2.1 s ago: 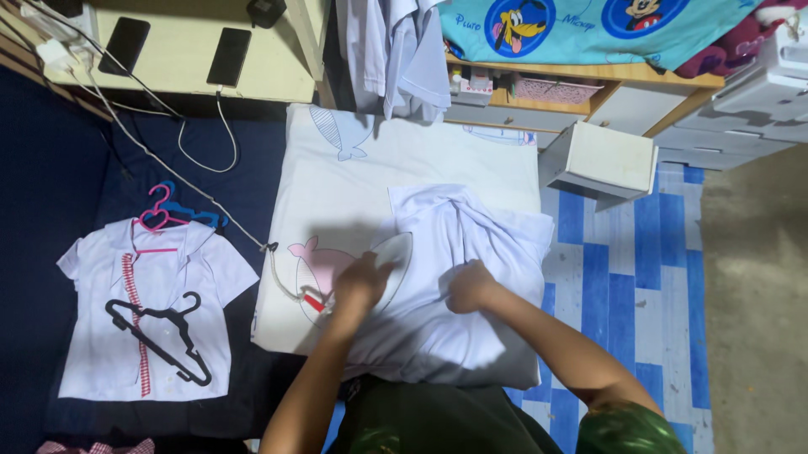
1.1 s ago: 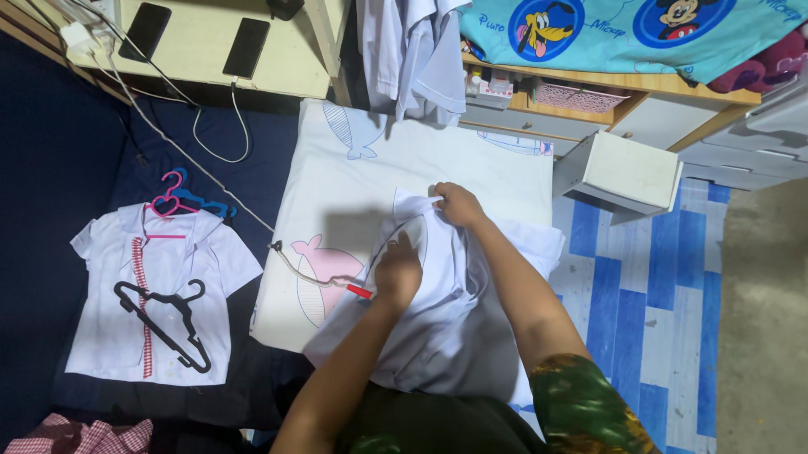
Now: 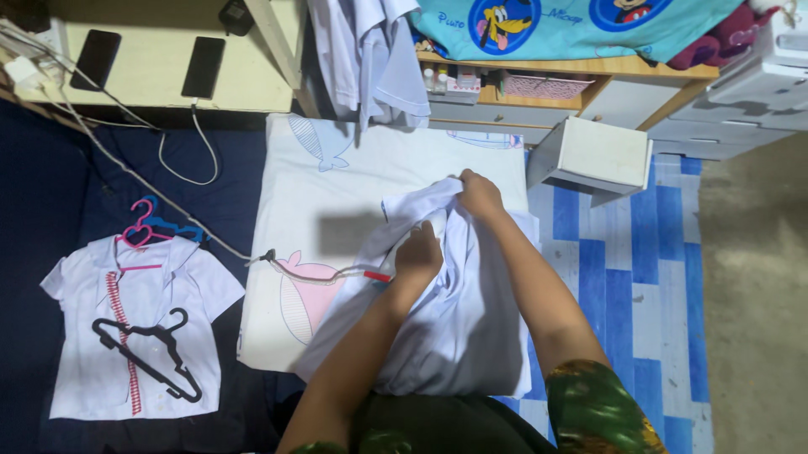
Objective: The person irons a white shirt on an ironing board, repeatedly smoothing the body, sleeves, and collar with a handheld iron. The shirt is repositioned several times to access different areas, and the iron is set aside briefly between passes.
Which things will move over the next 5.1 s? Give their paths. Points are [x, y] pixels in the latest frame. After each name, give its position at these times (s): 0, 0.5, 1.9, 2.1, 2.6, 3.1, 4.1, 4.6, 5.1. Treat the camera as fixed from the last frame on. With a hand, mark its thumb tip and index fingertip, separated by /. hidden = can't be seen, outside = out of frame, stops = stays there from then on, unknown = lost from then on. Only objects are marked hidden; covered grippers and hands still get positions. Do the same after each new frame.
white clothes iron: [419, 245] [407, 256] [391, 241] [389, 248] [394, 255] [395, 259] [411, 268] [397, 284] [308, 234]
plain white shirt: [442, 293] [443, 290] [426, 301] [429, 307] [423, 308] [423, 305] [421, 307] [422, 300] [390, 291]
left hand: [438, 240]/[425, 226] [423, 254]/[410, 238] [404, 236]/[396, 231] [404, 244]/[394, 235] [410, 255]/[401, 245] [409, 258]/[401, 247] [429, 270]/[422, 259] [416, 291]/[410, 276] [308, 241]/[293, 223]
right hand: [460, 197]/[464, 184] [456, 200]/[463, 188] [435, 297]/[423, 283] [449, 296]/[441, 285] [447, 271]/[463, 266] [472, 251]/[483, 245] [471, 251]/[480, 243] [466, 252]/[479, 239] [452, 263]/[473, 247]

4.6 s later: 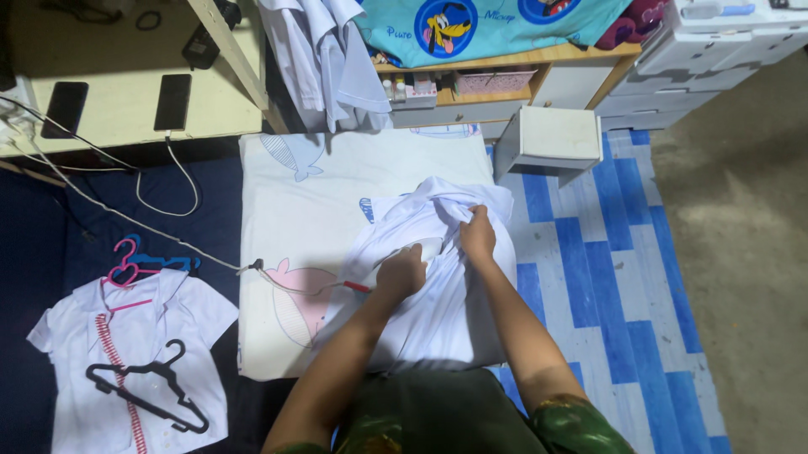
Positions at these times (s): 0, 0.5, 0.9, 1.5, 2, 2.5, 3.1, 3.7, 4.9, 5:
white clothes iron: [407, 262] [309, 230] [247, 188] [270, 210] [283, 233] [339, 290] [372, 268] [342, 272] [364, 218] [368, 208]
plain white shirt: [432, 277] [402, 271] [413, 282] [413, 285] [415, 287] [428, 271] [431, 263] [431, 257] [435, 256] [437, 254]
left hand: [426, 266]/[418, 253] [315, 234]/[297, 220] [267, 207]/[254, 202] [299, 236]/[283, 223] [306, 256]/[291, 249] [351, 301]/[334, 288] [386, 275]/[369, 271] [360, 270]/[336, 259] [379, 212]/[372, 209] [378, 203]/[376, 202]
right hand: [464, 223]/[474, 210] [454, 234]/[471, 214] [395, 266]/[399, 249] [389, 250]/[382, 236] [402, 221]/[383, 206] [398, 192]/[395, 179] [390, 178]/[389, 162] [390, 170]/[386, 160] [387, 158]/[385, 153] [389, 158]/[386, 155]

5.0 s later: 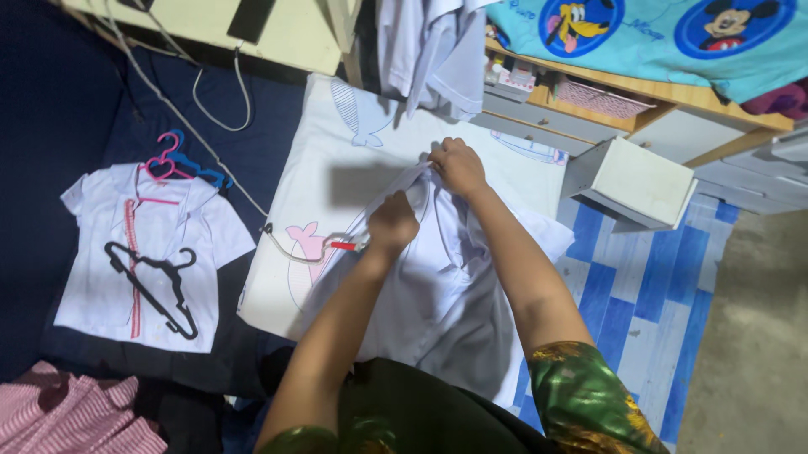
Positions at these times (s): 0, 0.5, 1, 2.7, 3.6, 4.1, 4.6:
white clothes iron: [388, 218] [391, 208] [342, 173] [311, 99] stops
plain white shirt: [442, 277] [413, 269] [413, 269] [413, 269] [366, 286] [376, 308] [403, 321]
left hand: [404, 207]/[401, 205] [408, 195]/[404, 190] [330, 174]/[325, 154] [293, 197]/[288, 192] [259, 305]/[256, 299] [262, 273]/[264, 262] [280, 274]/[286, 271]
right hand: [434, 165]/[433, 160] [466, 295]/[447, 313] [328, 367]/[325, 366] [343, 265]/[348, 266] [423, 174]/[423, 163] [517, 218]/[528, 209] [600, 244]/[612, 240]

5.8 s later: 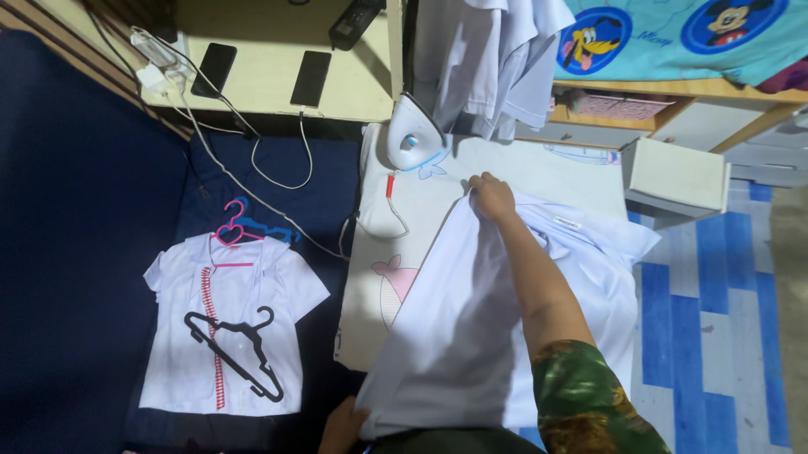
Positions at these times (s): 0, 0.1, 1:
plain white shirt: [499, 315] [500, 309] [500, 288]
left hand: [369, 408]/[364, 403] [368, 403]/[362, 399] [390, 169]/[364, 139]

